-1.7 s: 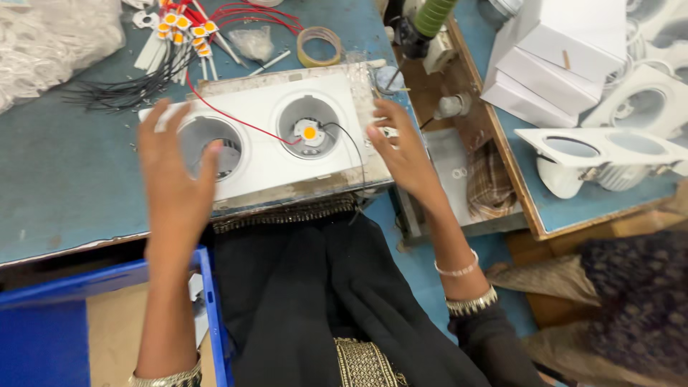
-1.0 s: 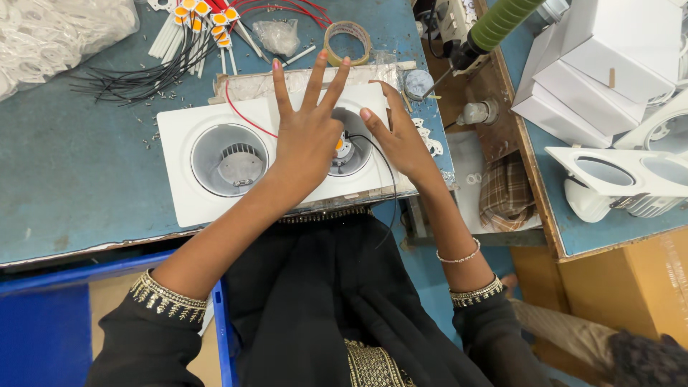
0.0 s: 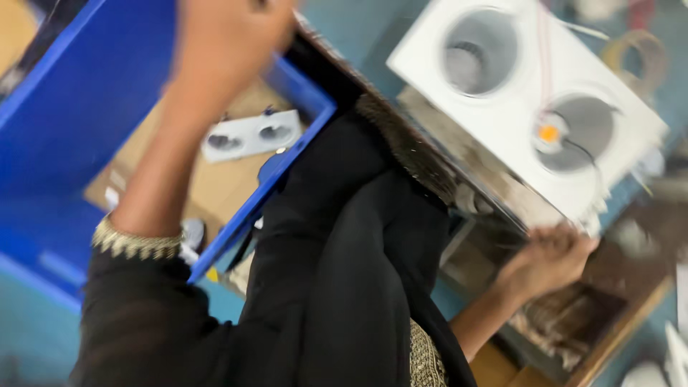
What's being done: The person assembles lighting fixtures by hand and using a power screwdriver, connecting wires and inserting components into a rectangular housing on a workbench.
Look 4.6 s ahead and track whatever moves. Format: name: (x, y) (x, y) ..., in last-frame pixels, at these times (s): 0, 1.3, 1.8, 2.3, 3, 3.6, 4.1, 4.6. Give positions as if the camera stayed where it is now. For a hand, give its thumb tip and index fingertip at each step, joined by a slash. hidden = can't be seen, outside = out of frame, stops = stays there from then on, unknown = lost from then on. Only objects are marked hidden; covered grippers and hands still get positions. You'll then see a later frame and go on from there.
left hand: (285, 4)/(274, 23) (274, 145)/(272, 140) outside outside (586, 36)/(591, 26) unknown
right hand: (596, 240)/(569, 234) (427, 240)/(421, 237) (433, 227)/(429, 225) (436, 226)/(431, 224) (421, 217)/(419, 216) (428, 246)/(420, 226) outside unknown

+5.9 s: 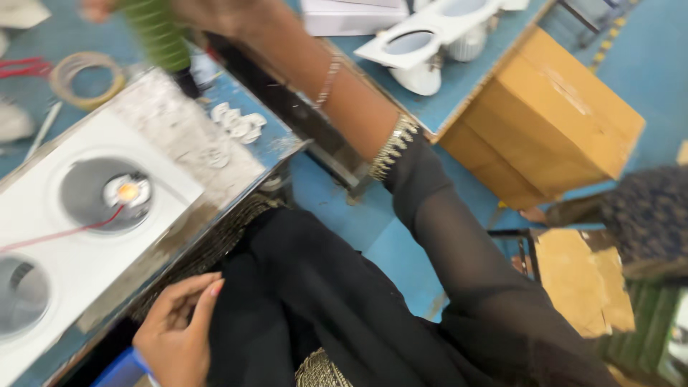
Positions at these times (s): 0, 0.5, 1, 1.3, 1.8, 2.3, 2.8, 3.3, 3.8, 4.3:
green power screwdriver: (156, 30) (209, 109) (252, 108) (249, 105) (373, 37) outside outside (151, 4) outside outside
wired LED chip in round white holder: (128, 192) (128, 192) (128, 192) (128, 192) (128, 192) (128, 192) (128, 192) (122, 200) (145, 194) (150, 191)
left hand: (218, 287)/(208, 276) (253, 243)/(227, 219) (246, 252)/(219, 229) (247, 253)/(218, 231) (142, 324)/(143, 309) (20, 144)/(17, 139) outside (134, 205)/(115, 194) (127, 194)/(126, 201) (131, 191)/(130, 197)
right hand: (168, 46)/(200, 57) (315, 50)/(218, 110) (332, 57)/(242, 116) (347, 70)/(230, 117) outside outside outside outside/(108, 9) (141, 80)/(57, 55) (100, 114)/(51, 76)

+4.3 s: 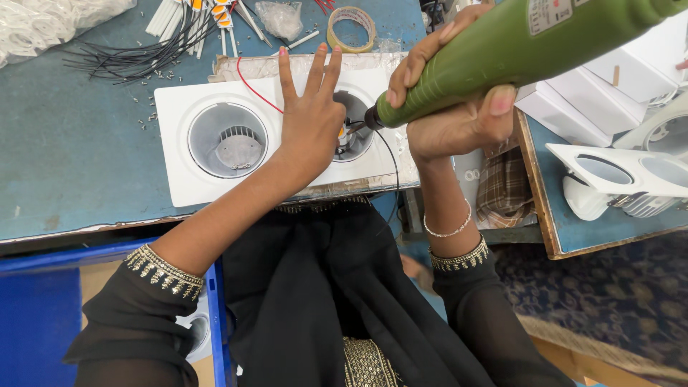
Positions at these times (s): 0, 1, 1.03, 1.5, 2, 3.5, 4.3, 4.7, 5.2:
green power screwdriver: (500, 48) (629, 48) (630, 61) (602, 182) (609, 189) (561, 168) (583, 65) (566, 64) (529, 58)
left hand: (328, 122)/(325, 126) (322, 97)/(313, 74) (307, 70)/(299, 51) (240, 37)/(240, 30) unknown
right hand: (511, 96)/(450, 42) outside/(584, 28) outside/(588, 46) (686, 235)/(540, 182) outside/(568, 176) outside/(556, 127) (663, 122)/(544, 45) (634, 114)/(525, 48) (574, 106)/(479, 46)

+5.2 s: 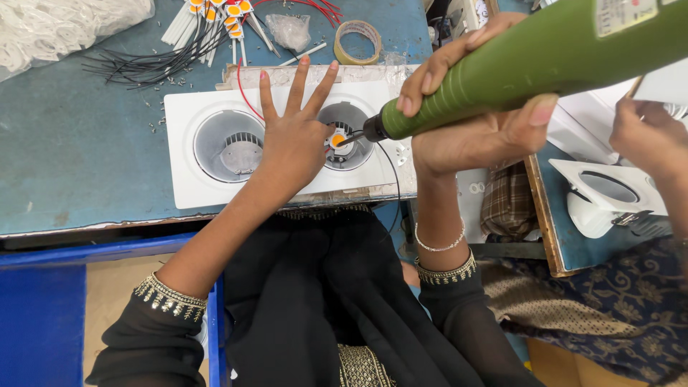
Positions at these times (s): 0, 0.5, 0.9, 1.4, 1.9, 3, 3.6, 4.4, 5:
green power screwdriver: (521, 62) (480, 47) (464, 43) (410, 37) (406, 38) (498, 40) (477, 72) (520, 29) (554, 111)
left hand: (330, 143)/(328, 140) (323, 141)/(330, 140) (325, 139)/(331, 137) (278, 102)/(276, 84) (280, 102)/(280, 84) (274, 101)/(270, 87) (277, 99)/(274, 81) (200, 107)/(167, 73) (195, 177)/(192, 148)
right hand: (562, 106)/(476, 51) (498, 88)/(430, 43) (472, 80)/(413, 35) (404, 77)/(367, 22) (394, 82)/(354, 38) (527, 81)/(450, 31) (382, 88)/(410, 62) outside outside/(510, 131)

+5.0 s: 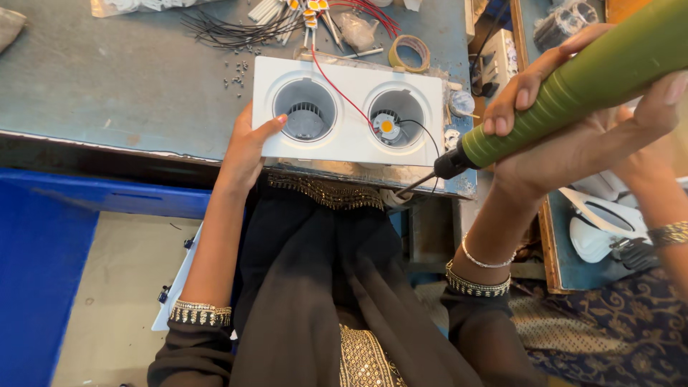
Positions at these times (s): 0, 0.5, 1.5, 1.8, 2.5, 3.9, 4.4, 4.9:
white two-socket light housing: (347, 111) (346, 116) (347, 111) (348, 108) (346, 116) (398, 93) (364, 68) (305, 72)
green power screwdriver: (581, 86) (627, 72) (624, 41) (636, 46) (563, 15) stops
wired LED chip in round white holder: (386, 126) (388, 120) (389, 118) (390, 116) (389, 122) (438, 118) (388, 125) (279, 121)
left hand: (283, 119)/(282, 99) (289, 122)/(284, 97) (353, 177)/(357, 162) (334, 157)/(342, 149) (377, 162)/(374, 143) (348, 155)/(340, 138) (322, 56)/(340, 73) outside/(279, 41)
right hand: (675, 109)/(559, 79) outside/(626, 83) (687, 78)/(600, 65) (676, 65)/(620, 42) (419, 125)/(415, 119) (461, 138)/(464, 128) (425, 169)/(408, 151) (333, 146)/(348, 140)

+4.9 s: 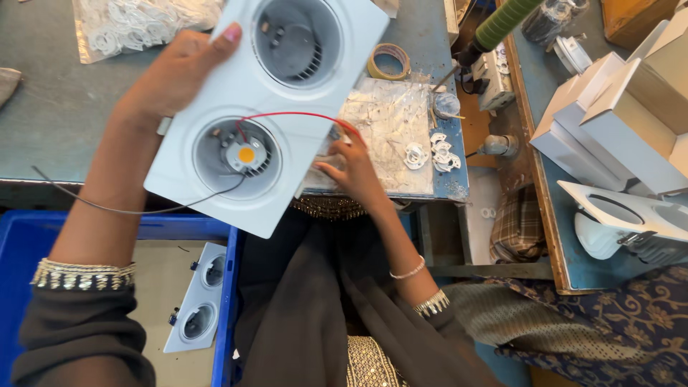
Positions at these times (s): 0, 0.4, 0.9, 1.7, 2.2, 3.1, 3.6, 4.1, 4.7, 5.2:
white two-socket light housing: (269, 102) (317, 122) (315, 140) (330, 128) (317, 123) stops
wired LED chip in round white holder: (246, 155) (282, 163) (271, 149) (281, 136) stops
square LED chip with red and black wires: hidden hidden hidden (279, 14) outside (286, 182) (346, 262) (412, 220) (445, 180) (456, 171)
small wooden paste stick: hidden hidden hidden hidden hidden (450, 106) (446, 110) (461, 110) (464, 109) (466, 105)
left hand: (231, 33)/(238, 77) (313, 69)/(302, 104) (349, 100)/(325, 117) (283, 28)/(272, 9) outside/(257, 3) (261, 177)/(267, 178) (334, 257)/(339, 264) (403, 215)/(406, 222) (435, 180)/(436, 184) (446, 171)/(446, 176)
right hand: (314, 167)/(329, 159) (371, 172)/(378, 152) (403, 146)/(404, 129) (410, 142)/(407, 130) (469, 138)/(474, 127) (453, 104)/(451, 104) (463, 110)/(458, 112) (478, 106)/(473, 109) (475, 115)/(473, 114) (480, 112)/(477, 111)

